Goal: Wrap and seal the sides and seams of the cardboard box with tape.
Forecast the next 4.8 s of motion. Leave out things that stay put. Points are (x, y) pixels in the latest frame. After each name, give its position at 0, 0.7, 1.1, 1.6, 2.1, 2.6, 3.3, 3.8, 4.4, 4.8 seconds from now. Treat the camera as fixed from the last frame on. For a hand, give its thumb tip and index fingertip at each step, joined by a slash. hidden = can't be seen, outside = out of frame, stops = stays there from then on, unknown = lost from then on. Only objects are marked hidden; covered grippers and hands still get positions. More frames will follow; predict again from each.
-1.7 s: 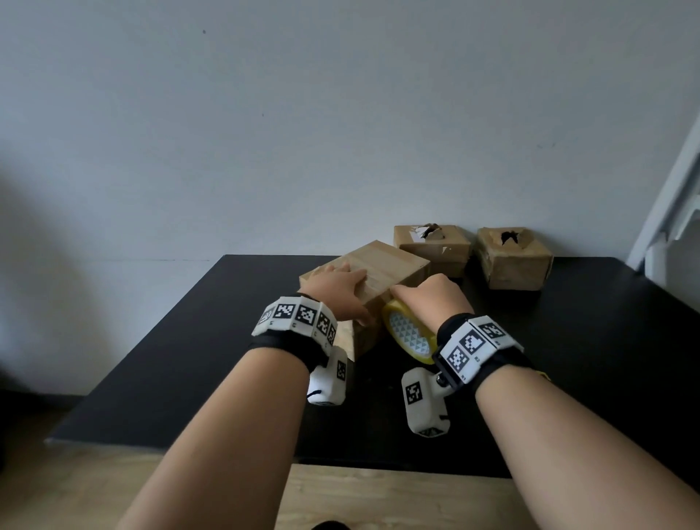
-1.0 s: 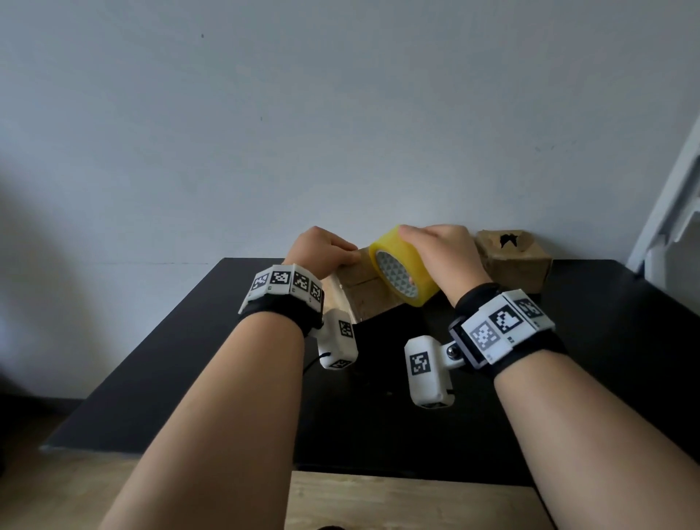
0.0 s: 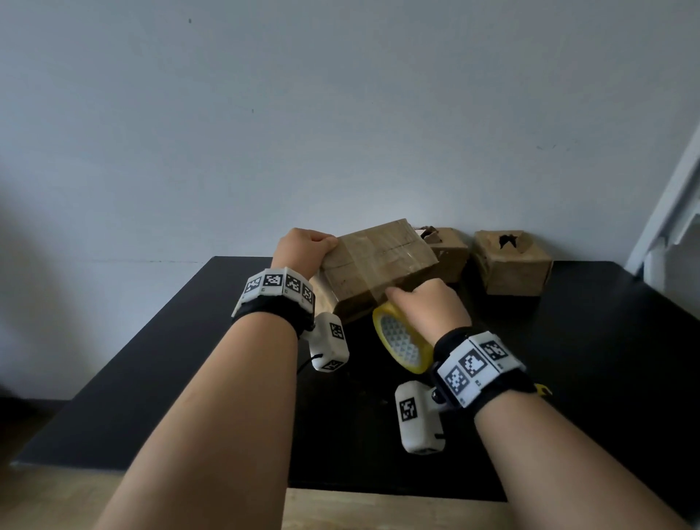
large cardboard box: (374, 268) (365, 258) (366, 261) (347, 296) (354, 274) (355, 271) (359, 285) (359, 284) (360, 284) (365, 301)
yellow tape roll: (402, 338) (380, 319) (390, 318) (393, 284) (398, 325) (399, 332) (393, 340) (391, 340) (395, 341) (413, 316)
left hand: (333, 235)/(336, 238) (356, 268)/(340, 240) (344, 291)/(342, 238) (341, 274)/(337, 259) (328, 255)/(325, 252) (312, 247)/(296, 250) (315, 261)/(315, 243) (346, 289)/(351, 276) (361, 316)/(356, 268) (368, 299)/(365, 264)
right hand: (388, 286)/(407, 315) (371, 273)/(385, 293) (377, 267)/(394, 300) (387, 228)/(418, 259) (371, 277)/(404, 293) (382, 282)/(415, 302) (372, 300)/(382, 308) (375, 300)/(385, 307) (378, 300)/(394, 308) (389, 268)/(403, 291)

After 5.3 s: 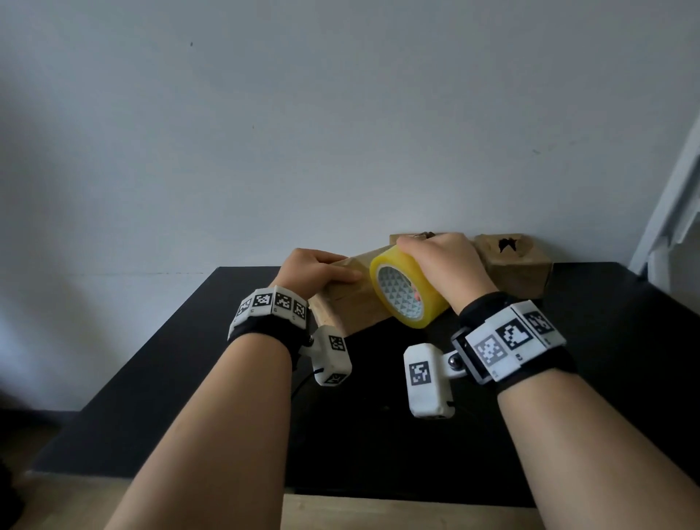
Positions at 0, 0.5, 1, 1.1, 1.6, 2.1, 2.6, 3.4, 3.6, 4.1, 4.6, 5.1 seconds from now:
large cardboard box: (354, 297) (362, 288) (364, 287) (365, 285) (371, 283) (361, 301) (366, 282) (364, 282) (358, 283) (356, 280) (354, 283) (354, 308)
yellow tape roll: (406, 287) (401, 326) (397, 340) (396, 341) (400, 341) (406, 297) (406, 322) (392, 344) (385, 337) (378, 328) (380, 332) (401, 303)
left hand: (359, 275)/(355, 262) (331, 260)/(327, 271) (330, 259)/(323, 273) (332, 260)/(315, 256) (356, 307)/(358, 262) (358, 279)/(352, 257) (347, 262)/(338, 260) (330, 255)/(321, 271) (322, 259)/(296, 258) (340, 276)/(339, 263) (354, 315)/(340, 265) (355, 296)/(352, 272)
right hand: (405, 241)/(419, 270) (389, 275)/(418, 303) (380, 293)/(400, 317) (379, 293)/(395, 317) (385, 290)/(400, 321) (400, 252)/(403, 282) (396, 270)/(404, 306) (373, 302)/(383, 320) (368, 296)/(377, 312) (360, 290)/(367, 303) (364, 291)/(374, 305) (384, 250)/(394, 276)

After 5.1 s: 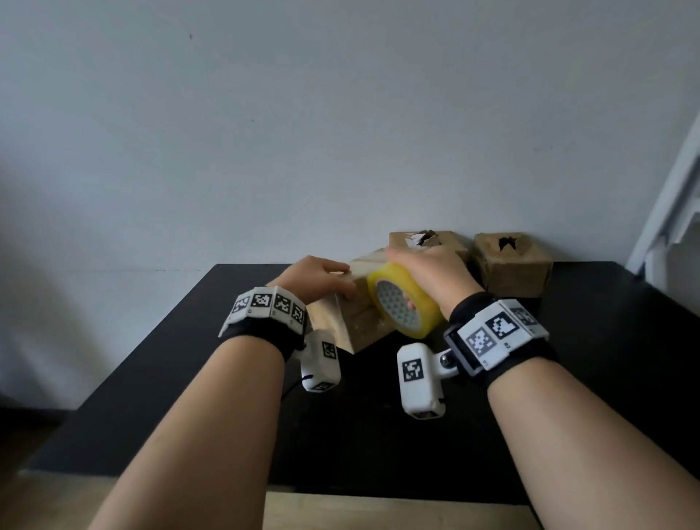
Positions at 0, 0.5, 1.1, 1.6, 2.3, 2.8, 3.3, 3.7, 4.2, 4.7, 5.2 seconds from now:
large cardboard box: (354, 306) (352, 295) (371, 276) (367, 272) (350, 272) (354, 270) (359, 301) (372, 289) (368, 285) (345, 287) (348, 289)
yellow tape roll: (402, 301) (399, 282) (416, 316) (392, 326) (379, 303) (390, 296) (404, 272) (434, 336) (430, 347) (391, 331) (383, 319)
left hand: (356, 294)/(353, 270) (359, 262)/(353, 273) (349, 248)/(342, 268) (333, 243)/(330, 267) (317, 252)/(311, 241) (349, 294)/(343, 250) (353, 280)/(358, 263) (355, 274)/(355, 259) (340, 264)/(329, 277) (312, 271)/(314, 282) (339, 286)/(340, 271)
right hand: (386, 248)/(396, 273) (395, 229)/(403, 260) (401, 258)/(416, 295) (381, 282)/(395, 309) (360, 268)/(384, 283) (379, 253)/(407, 281) (383, 221)/(417, 245) (398, 284)/(432, 299) (398, 296)/(432, 311) (367, 294)/(392, 305) (368, 276)/(389, 300)

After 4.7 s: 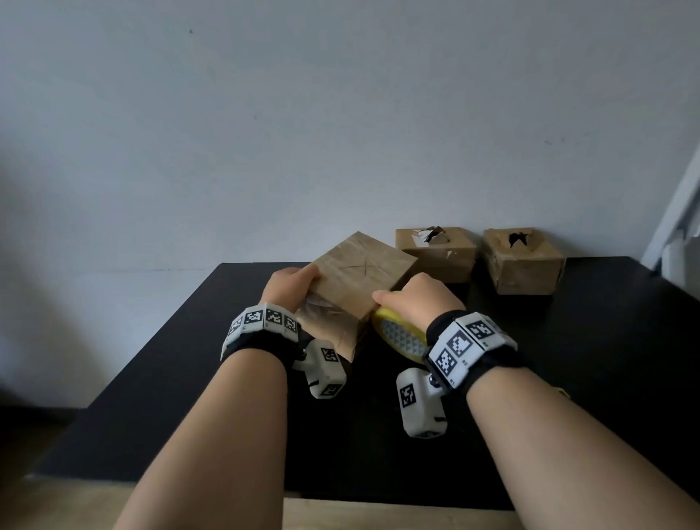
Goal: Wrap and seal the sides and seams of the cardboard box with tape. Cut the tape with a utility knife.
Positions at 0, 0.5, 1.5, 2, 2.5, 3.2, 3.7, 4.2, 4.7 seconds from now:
large cardboard box: (352, 286) (354, 288) (341, 289) (339, 300) stops
yellow tape roll: (401, 333) (394, 322) (424, 320) (431, 326) stops
yellow and black utility knife: hidden hidden hidden hidden (511, 358) (462, 297) (416, 330) (414, 344) (481, 328)
left hand: (317, 270)/(320, 281) (345, 285)/(346, 270) (382, 299)/(341, 268) (383, 298)/(370, 271) (378, 307)/(372, 276) (367, 294)/(370, 292) (368, 293)/(370, 285) (368, 292)/(370, 288) (368, 294)/(375, 303)
right hand: (375, 294)/(400, 305) (376, 275)/(397, 299) (422, 276)/(426, 297) (463, 293)/(464, 283) (510, 382)/(521, 352) (454, 303)/(459, 298) (420, 327)/(410, 299) (426, 342)/(404, 328) (484, 337)/(477, 309)

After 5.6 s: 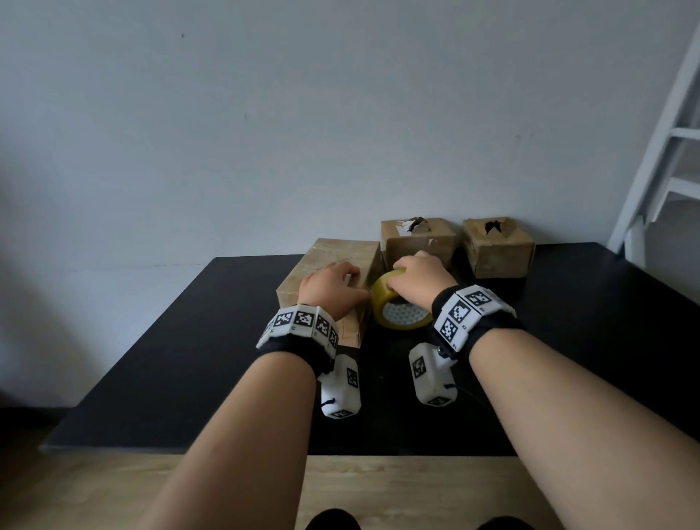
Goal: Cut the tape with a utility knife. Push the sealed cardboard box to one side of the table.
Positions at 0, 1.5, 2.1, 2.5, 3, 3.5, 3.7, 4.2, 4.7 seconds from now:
yellow tape roll: (400, 301) (415, 280) (423, 294) (423, 295) (425, 293) (428, 291) (431, 293) (439, 290) (436, 289)
left hand: (367, 291)/(359, 269) (396, 256)/(401, 254) (403, 259)/(389, 245) (401, 270)/(400, 261) (404, 263)/(405, 269) (406, 258)/(402, 256) (409, 264)/(413, 266) (393, 249)/(412, 265) (409, 268)/(410, 269)
right hand: (393, 280)/(392, 275) (416, 276)/(417, 263) (419, 276)/(424, 265) (417, 275)/(420, 266) (421, 272)/(424, 265) (425, 269)/(428, 261) (429, 274)/(431, 265) (443, 271)/(443, 262) (440, 271)/(442, 261)

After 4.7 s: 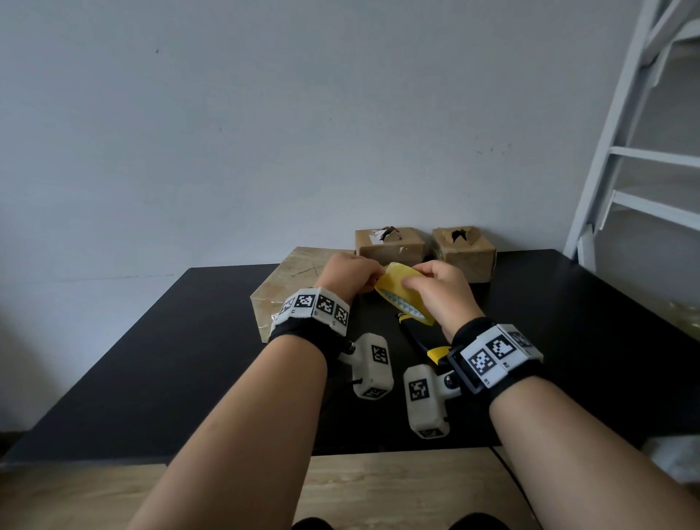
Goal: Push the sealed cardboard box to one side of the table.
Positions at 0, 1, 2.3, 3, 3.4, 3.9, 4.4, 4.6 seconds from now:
large cardboard box: (296, 285) (296, 285) (310, 312) (309, 288) (311, 288) (312, 288) (300, 284) (293, 275)
yellow tape roll: (402, 293) (404, 292) (446, 316) stops
left hand: (378, 273)/(379, 275) (383, 268)/(387, 274) (294, 296)/(285, 275) (308, 282)/(248, 256) (306, 278)/(249, 256) (306, 266)/(254, 268) (288, 287)/(269, 286) (278, 275)/(264, 275)
right hand: (406, 276)/(408, 266) (403, 280)/(406, 269) (341, 280)/(361, 274) (323, 276)/(368, 265) (338, 267)/(365, 268) (341, 273)/(363, 274) (336, 280)/(343, 256) (327, 274)/(334, 254)

